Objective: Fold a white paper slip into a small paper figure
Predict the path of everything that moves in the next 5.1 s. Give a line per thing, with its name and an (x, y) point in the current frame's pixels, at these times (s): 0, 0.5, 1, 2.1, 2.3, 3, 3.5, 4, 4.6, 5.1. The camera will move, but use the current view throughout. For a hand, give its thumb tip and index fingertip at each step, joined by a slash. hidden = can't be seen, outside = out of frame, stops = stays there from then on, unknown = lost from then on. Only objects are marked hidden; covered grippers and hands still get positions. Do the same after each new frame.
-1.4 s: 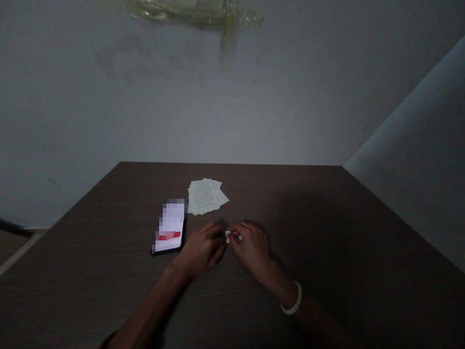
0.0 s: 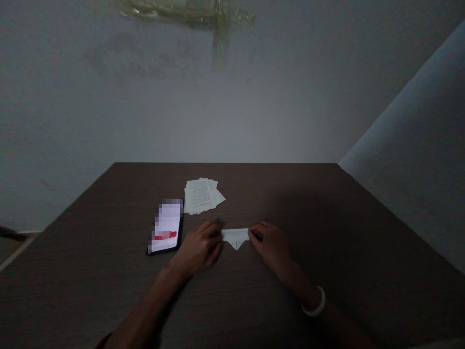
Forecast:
left hand: (221, 244)/(221, 246) (222, 243)/(222, 243) (221, 246)/(234, 236) (221, 246)/(234, 236) (221, 246)/(233, 236) (228, 249)/(237, 238) (226, 254)/(222, 255) (226, 249)/(221, 253) (227, 246)/(224, 246) (227, 246)/(233, 245)
right hand: (252, 231)/(251, 235) (248, 241)/(237, 239) (249, 242)/(235, 237) (265, 240)/(249, 237) (259, 236)/(251, 236) (240, 230)/(242, 231) (240, 229)/(242, 231) (247, 226)/(247, 228) (243, 241)/(244, 234) (241, 235)/(243, 234)

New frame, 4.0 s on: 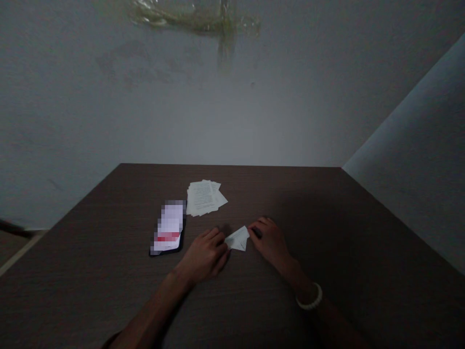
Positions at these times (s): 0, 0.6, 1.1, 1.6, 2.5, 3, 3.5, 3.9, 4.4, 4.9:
left hand: (228, 252)/(223, 256) (229, 248)/(226, 249) (229, 249)/(235, 248) (229, 250)/(235, 248) (231, 246)/(230, 243) (228, 245)/(231, 247) (226, 247)/(231, 245) (223, 246)/(229, 242) (226, 241)/(228, 241) (225, 234)/(222, 224)
right hand: (250, 229)/(249, 231) (245, 244)/(246, 237) (244, 238)/(245, 237) (254, 231)/(252, 232) (243, 246)/(244, 238) (242, 247)/(243, 237) (241, 241)/(241, 242) (239, 259)/(240, 247) (245, 238)/(242, 244) (248, 239)/(242, 242)

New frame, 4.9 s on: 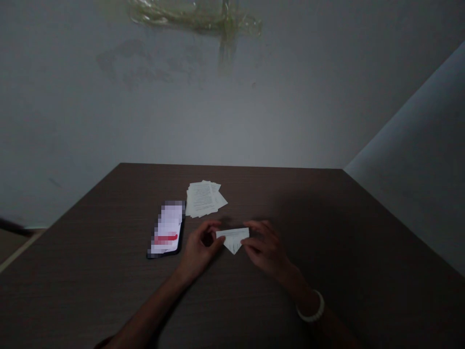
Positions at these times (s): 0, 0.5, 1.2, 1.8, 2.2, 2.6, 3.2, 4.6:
left hand: (224, 237)/(222, 226) (223, 240)/(226, 238) (224, 248)/(224, 250) (227, 250)/(226, 253) (230, 247)/(228, 252) (228, 244)/(229, 247) stops

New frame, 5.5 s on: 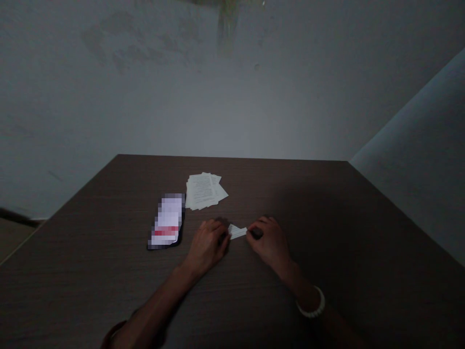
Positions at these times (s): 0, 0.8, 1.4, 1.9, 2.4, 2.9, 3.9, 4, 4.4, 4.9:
left hand: (228, 235)/(227, 239) (227, 234)/(226, 238) (230, 237)/(226, 233) (224, 235)/(221, 234) (217, 234)/(216, 234) (210, 234)/(215, 233) (223, 247)/(233, 246) stops
right hand: (250, 231)/(249, 233) (243, 236)/(240, 237) (235, 240)/(233, 241) (237, 240)/(235, 244) (237, 240)/(235, 243) (238, 238)/(236, 241) (236, 236)/(241, 230) (235, 236)/(241, 230) (238, 235)/(242, 230) (250, 225)/(250, 229)

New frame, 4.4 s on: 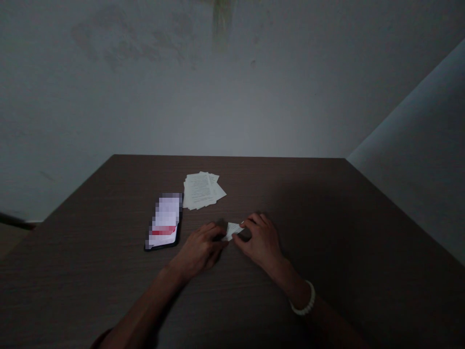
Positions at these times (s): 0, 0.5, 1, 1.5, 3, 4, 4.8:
left hand: (221, 246)/(230, 248) (222, 246)/(230, 249) (223, 248)/(226, 250) (225, 241)/(227, 236) (219, 240)/(227, 237) (221, 243)/(226, 241) (220, 241)/(218, 247)
right hand: (236, 234)/(241, 229) (249, 224)/(249, 228) (239, 235)/(238, 229) (238, 234)/(241, 232) (242, 237)/(234, 237) (238, 238)/(233, 235) (237, 241)/(227, 238)

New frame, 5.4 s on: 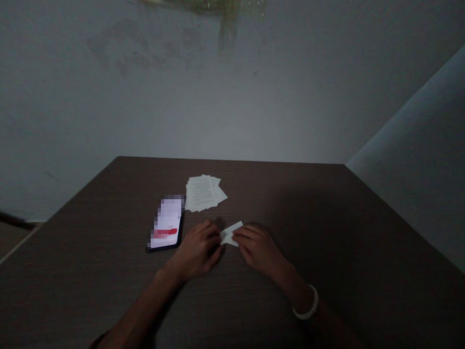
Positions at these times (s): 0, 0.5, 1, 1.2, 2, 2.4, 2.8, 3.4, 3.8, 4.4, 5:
left hand: (222, 246)/(219, 250) (223, 247)/(221, 248) (223, 247)/(226, 238) (223, 247)/(225, 240) (224, 244)/(225, 247) (224, 242)/(226, 248) (224, 239)/(225, 243) stops
right hand: (239, 243)/(229, 242) (241, 240)/(233, 238) (235, 249)/(233, 236) (238, 245)/(232, 235) (238, 244)/(234, 240) (236, 243)/(233, 241) (234, 242)/(231, 245) (230, 240)/(230, 243) (230, 241)/(231, 243) (231, 242)/(228, 244) (237, 248)/(225, 246)

